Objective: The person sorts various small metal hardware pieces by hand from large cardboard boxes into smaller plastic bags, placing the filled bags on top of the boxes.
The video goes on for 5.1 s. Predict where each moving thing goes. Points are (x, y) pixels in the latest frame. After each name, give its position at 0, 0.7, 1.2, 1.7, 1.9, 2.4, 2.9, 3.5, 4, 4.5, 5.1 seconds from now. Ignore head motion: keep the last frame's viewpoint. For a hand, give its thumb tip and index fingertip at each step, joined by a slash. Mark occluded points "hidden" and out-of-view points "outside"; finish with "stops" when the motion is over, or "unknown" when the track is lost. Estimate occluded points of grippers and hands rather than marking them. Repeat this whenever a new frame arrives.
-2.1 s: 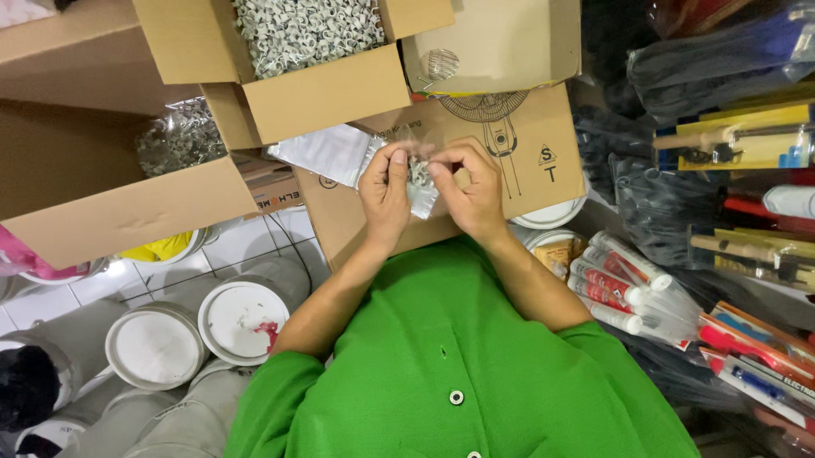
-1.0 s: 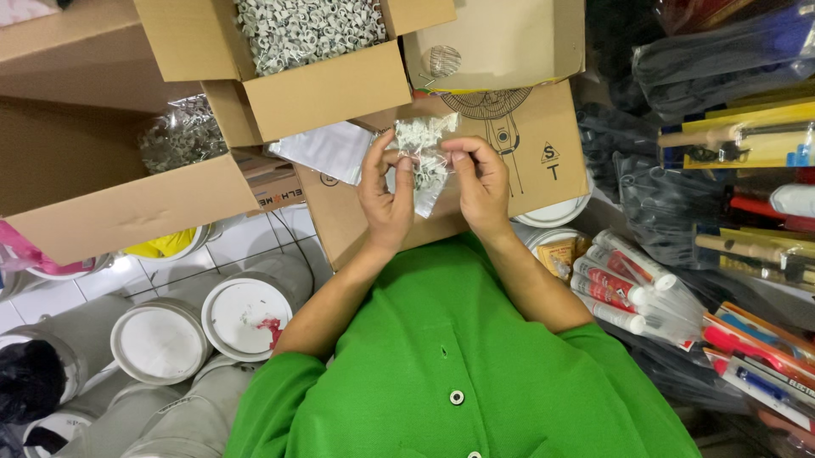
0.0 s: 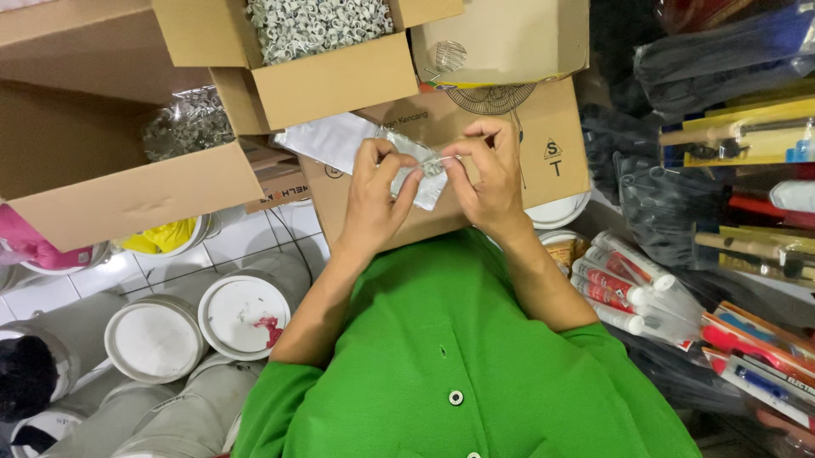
small clear bag filled with cable clips: (430, 164) (376, 176) (329, 183) (275, 189) (255, 157) (146, 113) (197, 114) (235, 127) (213, 131) hidden hidden
left hand: (418, 175)/(410, 163) (372, 197)/(371, 170) (324, 197)/(325, 176) (264, 213)/(259, 181) (167, 204)/(145, 165) (66, 162)/(35, 123) (164, 207)/(152, 197) (168, 210)/(155, 210) (160, 218)/(143, 217) (120, 200)/(115, 167) (381, 259)/(393, 231)
right hand: (449, 161)/(452, 151) (391, 193)/(397, 163) (341, 198)/(341, 170) (290, 203)/(287, 179) (264, 179)/(266, 148) (153, 131)/(153, 93) (206, 114)/(208, 100) (229, 129)/(227, 132) (213, 132)/(210, 123) (135, 177)/(122, 150) (453, 191)/(457, 176)

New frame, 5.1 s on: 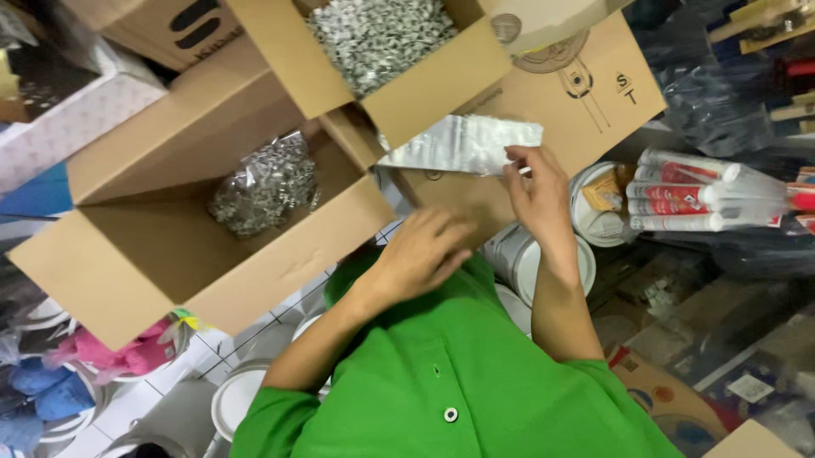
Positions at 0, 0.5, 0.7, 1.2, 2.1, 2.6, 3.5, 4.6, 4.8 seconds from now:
clear plastic zip bag: hidden hidden hidden (488, 150) (505, 148) (573, 109) (430, 152) (408, 126) (408, 123)
left hand: (465, 257)/(472, 226) (488, 176)/(473, 138) (483, 177)/(468, 139) (480, 178)/(463, 142) (511, 176)/(488, 130) (509, 179)/(481, 130) (419, 158)/(419, 165) (406, 155)/(408, 160) (407, 154)/(409, 159)
right hand: (510, 169)/(510, 153) (526, 146)/(527, 127) (512, 145)/(518, 132) (504, 146)/(511, 135) (525, 129)/(521, 117) (585, 74)/(587, 67) (445, 72)/(431, 40) (360, 98)/(304, 38) (384, 85)/(313, 38)

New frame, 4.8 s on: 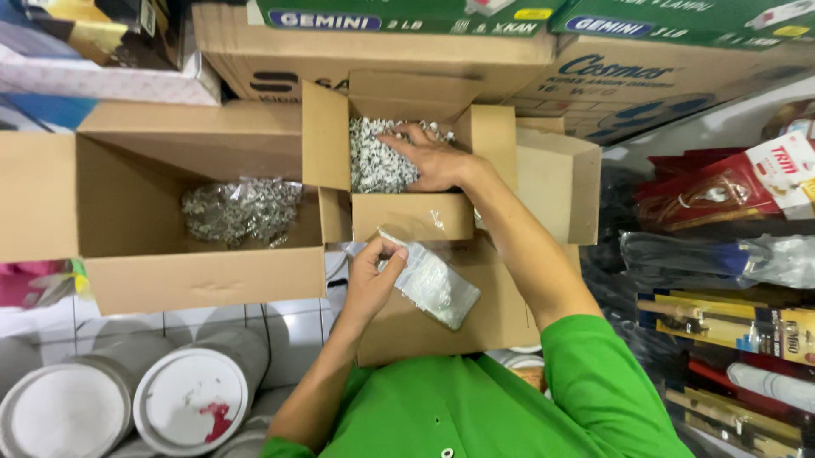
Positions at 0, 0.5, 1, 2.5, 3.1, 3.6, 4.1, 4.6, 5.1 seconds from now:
clear plastic zip bag: (415, 232) (416, 232) (414, 235) (459, 278) (453, 279) (456, 272) (455, 264) (458, 263) (471, 276)
handful of white cable clips: hidden (404, 133) (411, 138) (504, 256) (485, 244) (490, 249) (492, 247) (505, 252) (514, 252)
left hand: (403, 253)/(402, 257) (404, 252)/(403, 255) (402, 255)/(401, 258) (457, 283)/(448, 287) (454, 286)/(447, 289) (453, 280)/(451, 283) (456, 280)/(452, 282) (460, 280)/(453, 280) (476, 299)/(475, 279)
right hand: (410, 193)/(379, 136) (400, 176)/(391, 138) (401, 149)/(399, 138) (491, 255)/(498, 240) (471, 249)/(477, 231) (477, 256)/(480, 233) (475, 263)/(498, 230) (505, 267)/(505, 255) (485, 278)/(481, 268)

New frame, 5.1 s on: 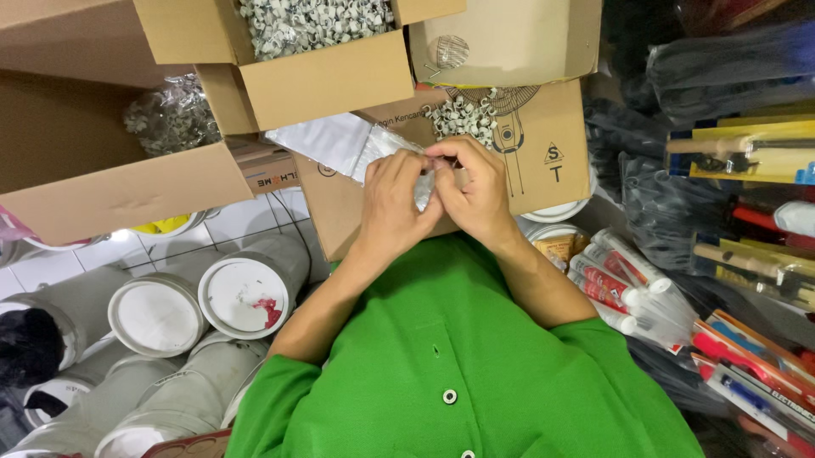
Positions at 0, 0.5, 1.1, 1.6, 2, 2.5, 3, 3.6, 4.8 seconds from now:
clear plastic zip bag: (425, 163) (423, 163) (401, 143) (456, 165) (431, 173) (409, 160) (409, 171) (421, 164) (423, 171)
left hand: (438, 190)/(429, 165) (431, 183)/(423, 174) (406, 163)/(400, 170) (438, 200)/(426, 137) (444, 166)/(415, 128) (421, 165)/(401, 137) (415, 172)/(403, 139) (428, 194)/(426, 140) (428, 184)/(425, 146)
right hand: (443, 162)/(434, 150) (431, 157)/(449, 156) (426, 181)/(413, 160) (449, 163)/(440, 150) (460, 168)/(425, 184) (531, 197)/(468, 157) (448, 209)/(408, 177) (429, 196)/(419, 181) (405, 226)/(419, 191)

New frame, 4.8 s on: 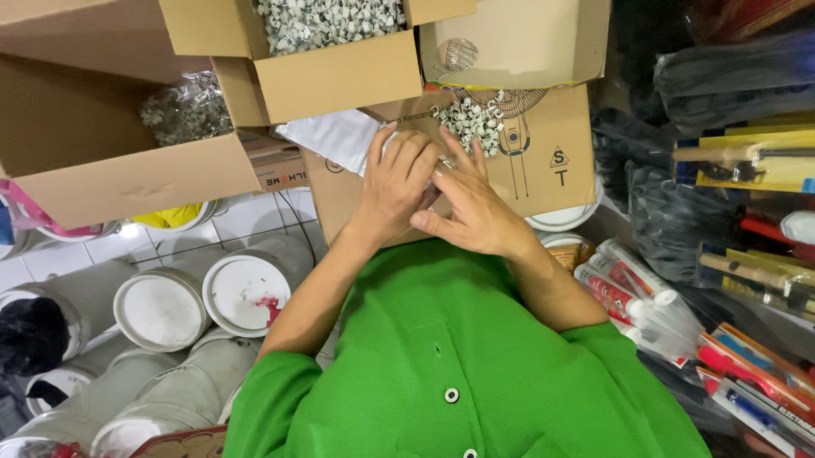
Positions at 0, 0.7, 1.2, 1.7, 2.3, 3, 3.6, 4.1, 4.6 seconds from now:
clear plastic zip bag: (433, 168) (418, 162) (415, 160) (419, 167) stops
white cable clip: hidden hidden hidden hidden (494, 138) (488, 141) (427, 165) hidden hidden
left hand: (437, 181)/(435, 143) (419, 178)/(417, 143) (425, 176)/(414, 142) (431, 173)/(416, 149) stops
right hand: (414, 221)/(428, 188) (422, 213)/(413, 181) (435, 205)/(426, 171) (494, 155)/(491, 121) (492, 146)/(496, 131) (490, 147)/(495, 135) (431, 172)/(433, 159) (458, 160)/(454, 150) (499, 131)/(503, 113)

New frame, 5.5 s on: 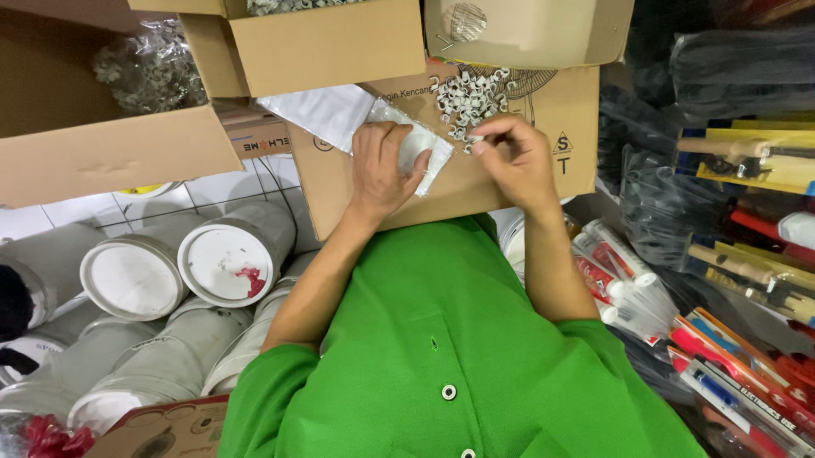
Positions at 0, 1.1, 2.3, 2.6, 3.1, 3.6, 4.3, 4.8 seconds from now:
white cable clip: hidden hidden (453, 143) (429, 147) hidden hidden hidden hidden
white cable clip: hidden hidden hidden hidden hidden (503, 111) (428, 147) hidden
right hand: (476, 146)/(479, 132) (515, 108)/(502, 71) (459, 145)/(459, 134) (432, 153)/(433, 139) (519, 114)/(512, 97) (505, 119)/(506, 103) (434, 155)/(430, 142) (462, 129)/(456, 117)

